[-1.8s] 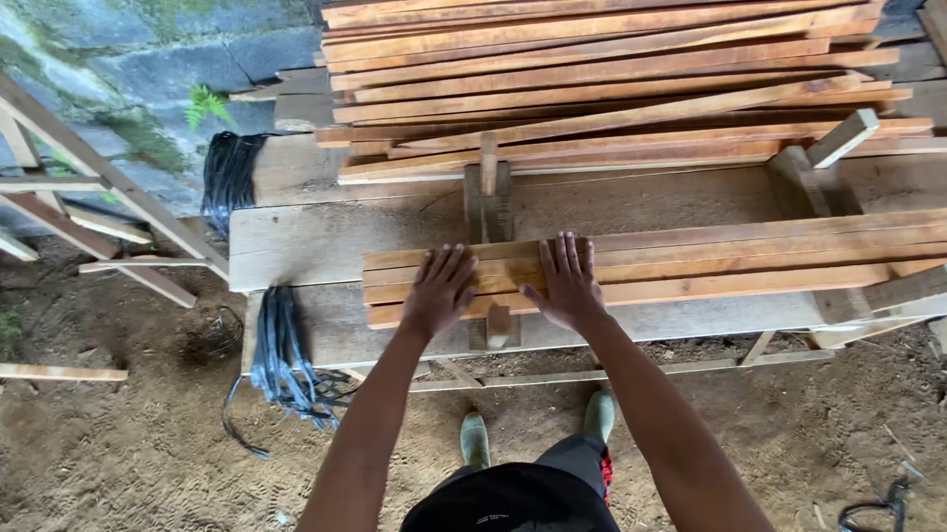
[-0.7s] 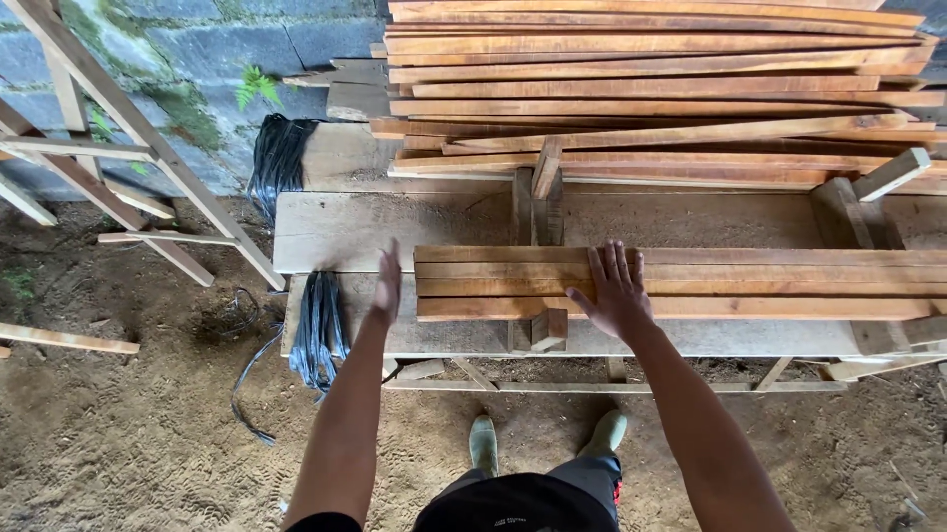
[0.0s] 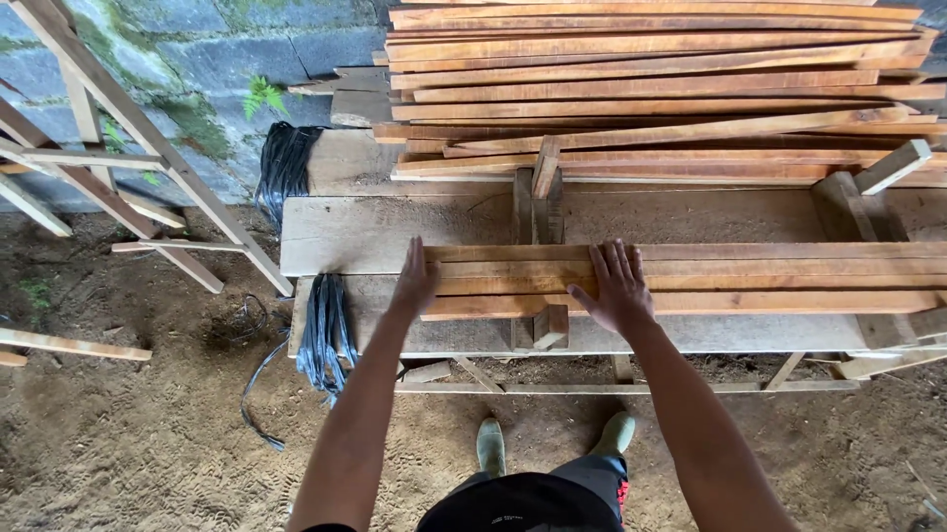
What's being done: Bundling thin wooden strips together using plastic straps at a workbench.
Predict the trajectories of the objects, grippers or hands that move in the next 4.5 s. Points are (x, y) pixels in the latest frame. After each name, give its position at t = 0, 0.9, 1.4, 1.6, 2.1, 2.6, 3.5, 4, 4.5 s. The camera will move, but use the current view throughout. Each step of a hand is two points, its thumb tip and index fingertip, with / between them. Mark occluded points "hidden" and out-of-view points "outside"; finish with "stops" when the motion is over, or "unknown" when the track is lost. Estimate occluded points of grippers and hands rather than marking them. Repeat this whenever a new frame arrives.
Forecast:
black plastic strap: hidden hidden hidden hidden hidden (325, 293) (593, 267) (681, 274) (684, 258)
left hand: (442, 263)/(420, 234) (480, 287)/(475, 254) (466, 292)/(464, 273) (395, 289)/(397, 281) (353, 306)/(353, 300) (346, 291)/(349, 279) (580, 318)/(586, 304) (695, 276)/(703, 271) (621, 254)/(629, 249)
right hand: (567, 290)/(594, 246) (572, 283)/(594, 242) (564, 260)/(580, 251) (519, 267)/(520, 264) (504, 292)/(521, 287) (504, 295)/(520, 288) (591, 263)/(565, 268) (710, 308)/(690, 308) (806, 271)/(798, 261)

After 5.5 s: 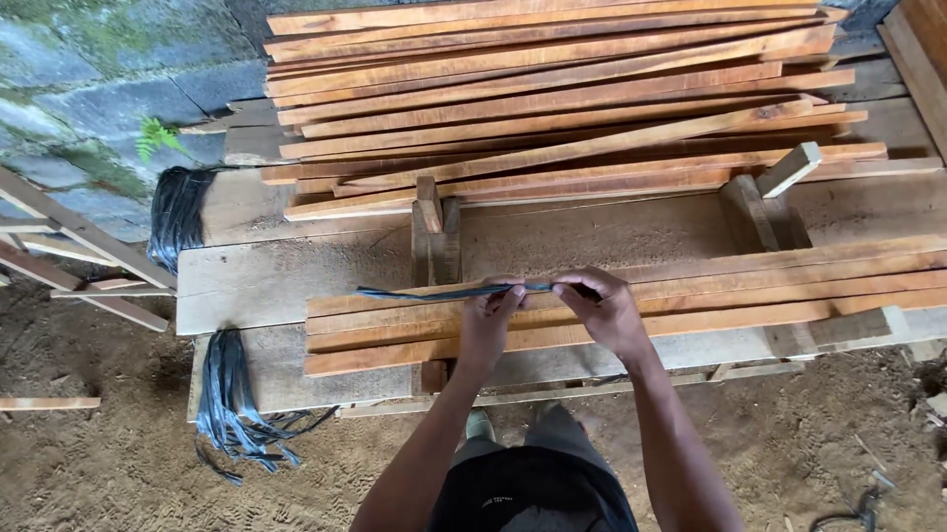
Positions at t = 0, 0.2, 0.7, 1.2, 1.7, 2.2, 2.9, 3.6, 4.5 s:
black plastic strap: (533, 287) (551, 281) (577, 268) (604, 260) (615, 286) (631, 307) (628, 402) (527, 350) (509, 312)
left hand: (521, 290)/(526, 284) (517, 284)/(521, 284) (527, 276)/(525, 273) (528, 326)/(526, 322) (528, 377)/(539, 359) (561, 339)/(558, 335) (553, 360)/(545, 352) (498, 421)/(500, 422) (524, 353)/(534, 366)
right hand: (556, 293)/(552, 286) (589, 288)/(584, 281) (593, 271)/(591, 262) (581, 258)/(577, 254) (571, 271)/(566, 267) (572, 279)/(565, 278) (574, 264)/(579, 269) (543, 324)/(534, 314) (513, 301)/(501, 283)

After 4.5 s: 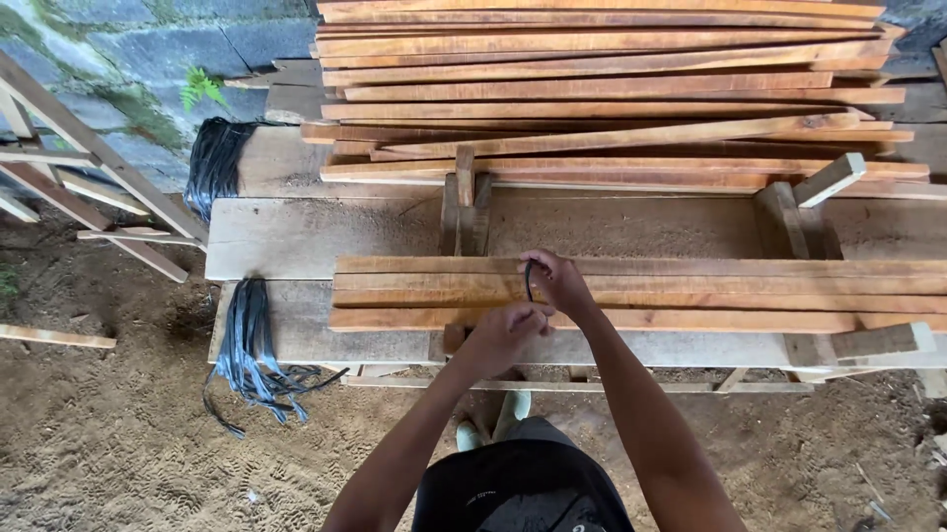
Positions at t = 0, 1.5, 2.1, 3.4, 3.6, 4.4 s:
black plastic strap: (528, 281) (522, 239) (521, 242) (519, 252) stops
left hand: (541, 318)/(549, 333) (518, 240)/(518, 237) (518, 245)/(517, 242) (517, 239)/(511, 248) (515, 239)/(508, 243) (500, 230)/(500, 234)
right hand: (532, 273)/(521, 254) (531, 239)/(524, 236) (541, 224)/(541, 219) (523, 254)/(524, 242) (525, 254)/(525, 242) (526, 223)/(530, 222)

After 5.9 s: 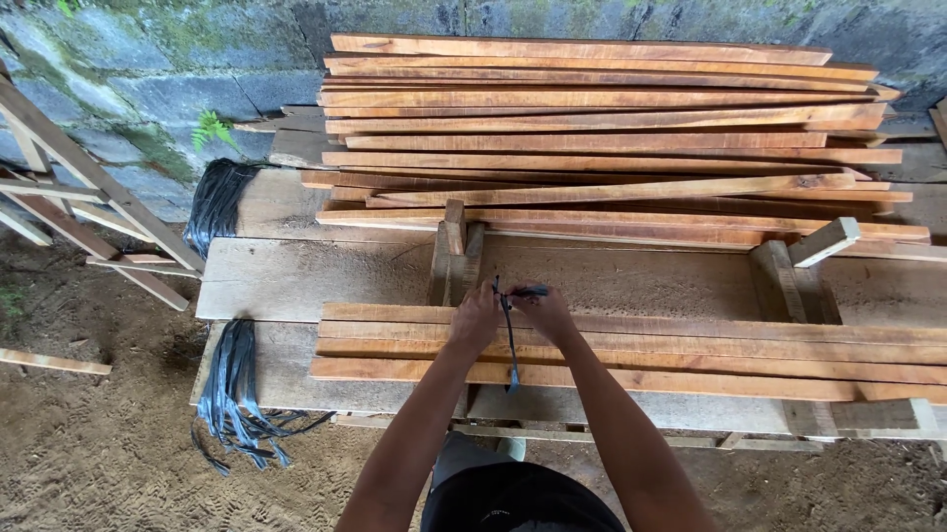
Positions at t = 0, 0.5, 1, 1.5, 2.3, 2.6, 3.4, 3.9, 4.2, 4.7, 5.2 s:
right hand: (508, 299)/(507, 294) (507, 301)/(509, 295) (508, 303)/(509, 295) (509, 302)/(508, 295) (514, 288)/(513, 290) (509, 305)/(508, 299) (509, 280)/(512, 278) (498, 298)/(500, 291) (506, 282)/(511, 285) (498, 295)/(496, 290) (507, 278)/(513, 287)

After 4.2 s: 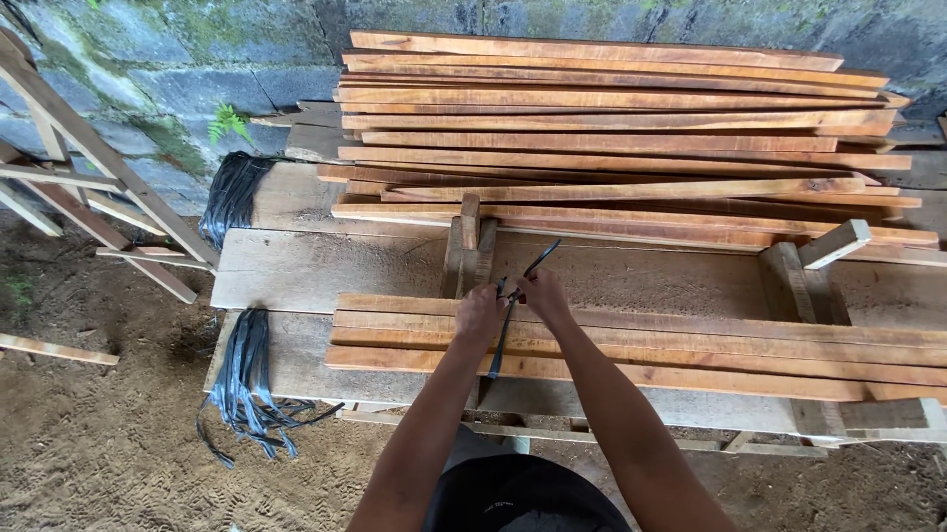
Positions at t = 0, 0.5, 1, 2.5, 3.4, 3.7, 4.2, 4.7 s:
black plastic strap: (512, 300) (511, 300) (514, 296) (513, 304) (507, 314) (509, 320) (504, 315) (493, 317)
left hand: (502, 299)/(491, 287) (504, 294)/(496, 286) (503, 293)/(497, 289) (502, 316)/(515, 331) (485, 320)/(503, 328) (486, 325)/(505, 336) (485, 315)/(505, 329) (487, 309)/(502, 321)
right hand: (517, 281)/(522, 285) (511, 293)/(508, 288) (518, 278)/(523, 286) (520, 282)/(526, 289) (516, 279)/(509, 293) (525, 262)/(519, 281) (512, 262)/(509, 273) (507, 266)/(502, 276)

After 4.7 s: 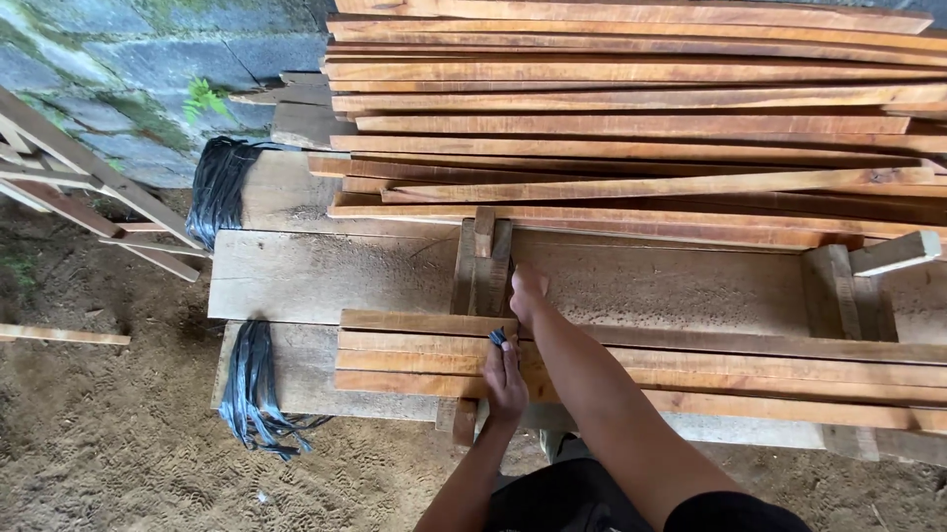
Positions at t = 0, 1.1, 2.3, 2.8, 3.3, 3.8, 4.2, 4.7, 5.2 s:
black plastic strap: (511, 334) (519, 346) (512, 362) (508, 334) (510, 347) (511, 354) (506, 340) (502, 352) (498, 337)
left hand: (504, 343)/(522, 355) (508, 346)/(524, 350) (503, 356)/(521, 374) (500, 333)/(515, 358) (496, 345)/(513, 368) (495, 351)/(512, 374) (495, 342)/(505, 365) (487, 349)/(500, 372) (487, 336)/(501, 356)
right hand: (523, 266)/(518, 277) (536, 284)/(532, 297) (527, 304)/(529, 292) (529, 267)/(522, 282) (522, 280)/(517, 284) (526, 290)/(527, 303) (520, 269)/(517, 284) (514, 290)/(516, 299) (522, 270)/(519, 282)

